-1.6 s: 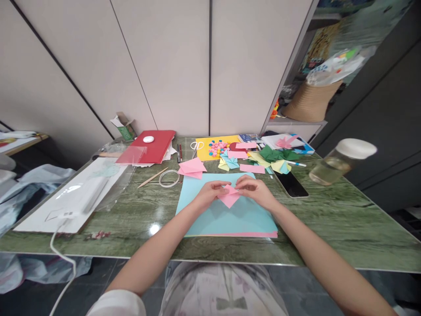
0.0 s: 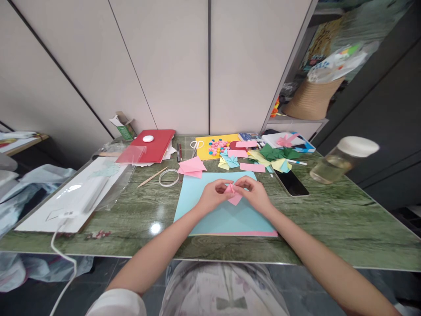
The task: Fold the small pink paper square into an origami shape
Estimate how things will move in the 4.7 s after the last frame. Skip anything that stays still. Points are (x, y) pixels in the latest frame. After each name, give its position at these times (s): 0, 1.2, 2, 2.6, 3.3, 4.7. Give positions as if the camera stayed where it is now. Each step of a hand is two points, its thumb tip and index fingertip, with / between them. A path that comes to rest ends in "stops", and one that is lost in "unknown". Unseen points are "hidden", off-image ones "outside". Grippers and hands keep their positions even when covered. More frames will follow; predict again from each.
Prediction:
folded pink origami piece: (234, 194) (235, 193) (236, 193) (239, 194) (238, 190) (241, 190)
right hand: (234, 187)/(236, 187) (237, 185)/(238, 183) (238, 186)/(239, 182) (241, 183)/(240, 179) (238, 184)/(241, 190) (240, 188)/(244, 193)

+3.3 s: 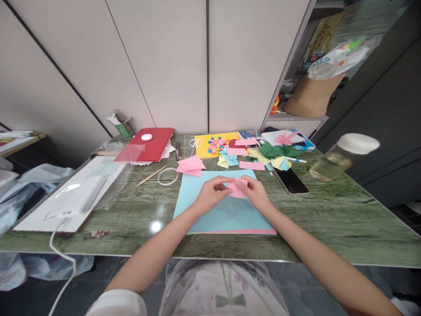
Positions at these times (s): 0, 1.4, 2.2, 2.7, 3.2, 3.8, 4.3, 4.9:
folded pink origami piece: (237, 189) (240, 188) (237, 190) (236, 197) (235, 193) (233, 189) (234, 190) (232, 196)
left hand: (233, 190)/(236, 180) (235, 193)/(234, 187) (234, 191)/(232, 187) (235, 192)/(232, 189) (231, 188)/(229, 185) (229, 187)/(229, 184) (228, 188)/(229, 182) (231, 190)/(227, 194)
right hand: (237, 183)/(240, 189) (239, 187)/(243, 191) (235, 191)/(237, 194) (236, 189)/(238, 194) (234, 189)/(236, 193) (233, 189)/(236, 193) (233, 188)/(240, 193) (230, 194)/(237, 198)

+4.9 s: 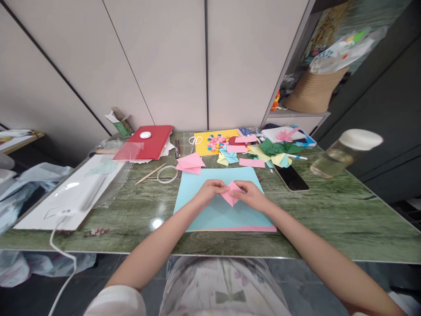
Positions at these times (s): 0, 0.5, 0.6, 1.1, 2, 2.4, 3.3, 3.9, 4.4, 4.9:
folded pink origami piece: (232, 193) (228, 179) (227, 178) (227, 179) (227, 178) (227, 178) (228, 180) (229, 179) (229, 181) (232, 183)
left hand: (230, 188)/(226, 192) (224, 178)/(223, 184) (227, 181)/(224, 185) (228, 184)/(226, 185) (228, 184)/(228, 186) (229, 183)/(228, 186) (231, 186)/(227, 184) (232, 189)/(231, 181) (234, 192)/(231, 184) (234, 191)/(232, 185)
right hand: (229, 192)/(236, 196) (232, 187)/(236, 190) (236, 180)/(238, 184) (236, 184)/(238, 179) (239, 189)/(229, 190) (238, 188)/(228, 190) (229, 186)/(229, 187) stops

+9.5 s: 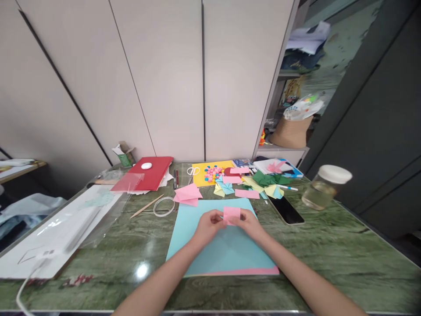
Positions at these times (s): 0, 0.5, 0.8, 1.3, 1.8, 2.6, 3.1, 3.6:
folded pink origami piece: (232, 215) (231, 219) (229, 222) (232, 190) (232, 182) stops
flat pink paper square: (187, 193) (187, 193) (187, 193) (187, 193) (186, 192) (234, 203) (230, 208) (234, 209)
left hand: (229, 222)/(227, 219) (227, 223)/(224, 224) (224, 224)/(223, 225) (220, 216)/(221, 208) (193, 206)/(195, 199) (230, 231)/(240, 223) unknown
right hand: (228, 217)/(228, 219) (227, 220)/(233, 223) (227, 220)/(233, 227) (237, 199)/(233, 200) (238, 207)/(233, 205) (236, 207)/(233, 201) (234, 211)/(231, 205) (234, 210)/(230, 205)

